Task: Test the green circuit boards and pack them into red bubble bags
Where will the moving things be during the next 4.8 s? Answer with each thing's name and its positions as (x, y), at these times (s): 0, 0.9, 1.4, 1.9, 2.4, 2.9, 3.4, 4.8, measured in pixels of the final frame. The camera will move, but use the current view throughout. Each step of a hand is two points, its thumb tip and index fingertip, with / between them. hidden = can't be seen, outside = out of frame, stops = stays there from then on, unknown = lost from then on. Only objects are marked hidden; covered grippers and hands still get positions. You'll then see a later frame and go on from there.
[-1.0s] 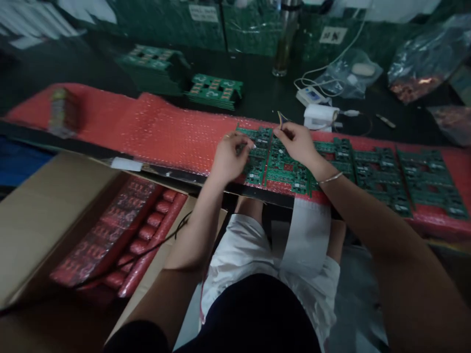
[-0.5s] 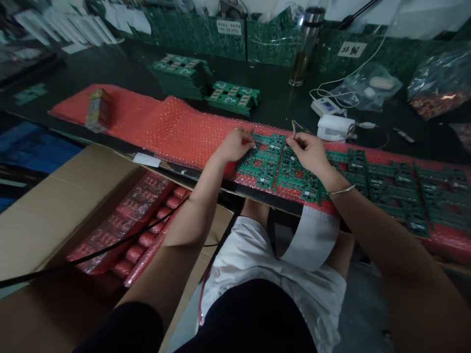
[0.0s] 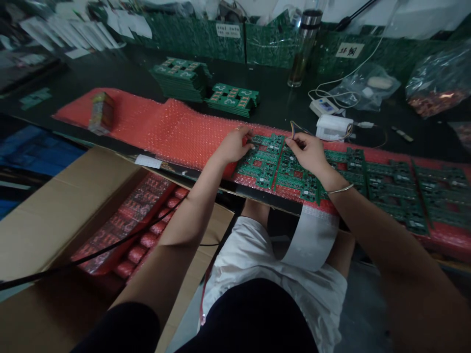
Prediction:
red bubble wrap bundle of boards: hidden outside outside outside outside outside hidden (469, 190)
thin test cable with connector: (293, 128) (303, 120) stops
green circuit board: (347, 172) (347, 172) (347, 172) (347, 172) (347, 172) (347, 172) (347, 172) (365, 174)
green circuit board: (445, 196) (445, 196) (445, 196) (445, 196) outside (465, 194) hidden hidden
left hand: (249, 144)/(252, 140) (285, 155)/(280, 147) outside outside outside (461, 192)/(450, 173) outside (438, 211)/(411, 192)
right hand: (285, 138)/(288, 148) (331, 104)/(334, 111) outside unknown

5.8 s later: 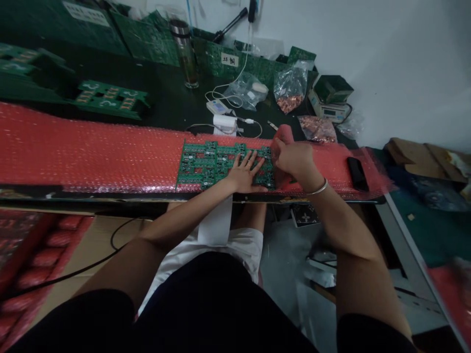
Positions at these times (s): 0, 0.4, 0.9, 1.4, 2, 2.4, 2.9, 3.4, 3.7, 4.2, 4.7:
red bubble wrap bundle of boards: (283, 152) (258, 160) (271, 161) (289, 159) (257, 152) (256, 165) (284, 156) (286, 156) (279, 153) (249, 150) (248, 160)
green circuit board: (197, 164) (197, 164) (197, 164) (197, 164) (208, 166) (176, 169) (234, 161) (250, 168) (244, 169) (218, 166) hidden
green circuit board: (230, 163) (205, 160) (213, 161) (256, 171) (233, 171) hidden hidden hidden hidden hidden hidden
left hand: (264, 191)/(262, 160) (231, 194)/(228, 157) (265, 190)/(253, 166) (262, 187)/(260, 164) (238, 200)/(228, 161) (238, 195)/(231, 170) (270, 179)/(265, 166) (259, 186)/(247, 163) (256, 187)/(244, 164) (232, 167)/(234, 153) (218, 158)/(214, 161)
right hand: (278, 157)/(278, 139) (238, 170)/(247, 143) (275, 161)/(277, 165) (290, 161)/(304, 138) (247, 172)/(253, 139) (247, 163)/(260, 150) (284, 155)/(288, 161) (285, 156)/(297, 148) (275, 154)/(293, 129) (236, 162)/(247, 131) (251, 158)/(262, 163)

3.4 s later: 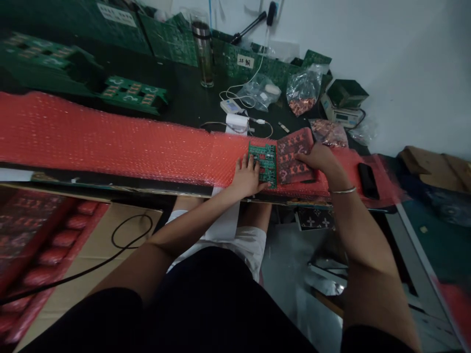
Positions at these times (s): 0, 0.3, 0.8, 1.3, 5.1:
red bubble wrap bundle of boards: (296, 157) (289, 153) (261, 149) (258, 159) (79, 220)
green circuit board: (263, 165) (256, 165) (225, 159) hidden hidden
left hand: (267, 185)/(257, 162) (264, 186)/(253, 163) (242, 164)/(245, 152) (230, 155)/(225, 158) (103, 278)/(112, 213)
right hand: (295, 157)/(308, 150) (286, 154)/(306, 130) (247, 160)/(259, 130) (262, 157)/(272, 162) (138, 224)/(127, 204)

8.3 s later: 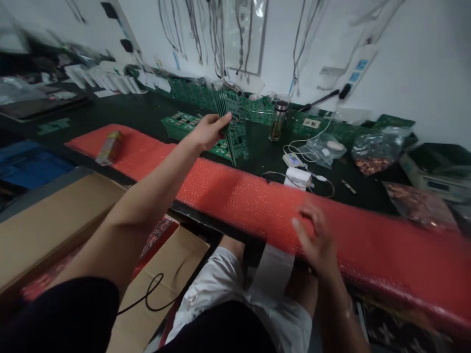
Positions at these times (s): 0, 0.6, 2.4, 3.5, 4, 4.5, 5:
thin test cable with connector: (272, 173) (272, 173) (272, 173) (272, 173) (272, 173) (270, 172) (397, 132)
green circuit board: hidden (376, 218) (377, 245) stops
green circuit board: hidden (316, 212) (338, 230) stops
green circuit board: hidden hidden (263, 206) (274, 206) stops
green circuit board: hidden hidden hidden (208, 183) (223, 152) (226, 149) (229, 146)
right hand: (293, 217)/(296, 206) (392, 231)/(384, 229) (274, 207)/(280, 211) (237, 200)/(246, 191) (227, 207)/(237, 192) (267, 177)/(271, 180) (408, 145)/(393, 154)

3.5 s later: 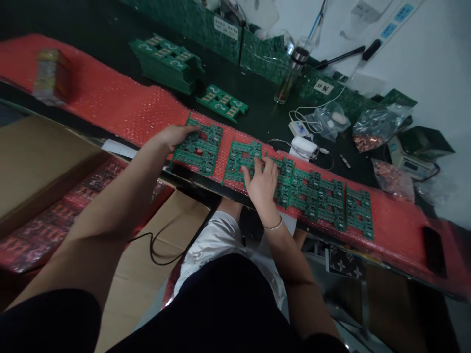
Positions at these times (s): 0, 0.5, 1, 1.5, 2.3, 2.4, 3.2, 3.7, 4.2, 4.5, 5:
thin test cable with connector: (279, 141) (279, 141) (273, 141) (411, 110) (392, 192) (391, 193) (375, 181) (368, 182) (368, 182) (369, 183) (375, 185)
green circuit board: (199, 147) (217, 111) (221, 107) (226, 103) stops
left hand: (201, 122)/(203, 133) (200, 90)/(209, 100) unknown
right hand: (243, 167)/(252, 158) (231, 173)/(241, 159) (271, 145)/(274, 149) (419, 125)/(403, 132) (396, 202)/(398, 208) (396, 202)/(397, 207) (376, 187)/(374, 190) (375, 188)/(371, 189) unknown

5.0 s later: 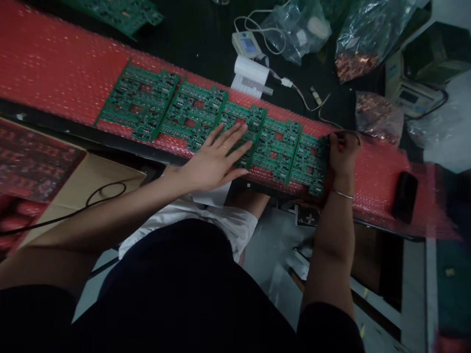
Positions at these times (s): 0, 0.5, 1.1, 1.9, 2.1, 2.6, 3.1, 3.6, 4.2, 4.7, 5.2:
thin test cable with connector: (344, 130) (339, 131) (340, 128) (335, 130) (343, 129) (346, 129) (347, 129) (346, 157) stops
left hand: (246, 171)/(256, 144) (190, 171)/(197, 156) (220, 185)/(223, 181) (240, 163)/(244, 164) (304, 144)/(309, 150) (320, 146)/(319, 148) (318, 147)/(322, 143) (319, 159)/(322, 156) (236, 169)/(243, 163) (225, 188)/(228, 184) (223, 182)/(227, 182)
right hand: (332, 136)/(330, 140) (330, 138)/(327, 141) (330, 141)/(330, 141) (331, 136)/(330, 139) (343, 132)/(337, 138) (345, 129)/(338, 136) (344, 129)/(337, 137) (331, 167)/(330, 170) (323, 172)/(323, 174) stops

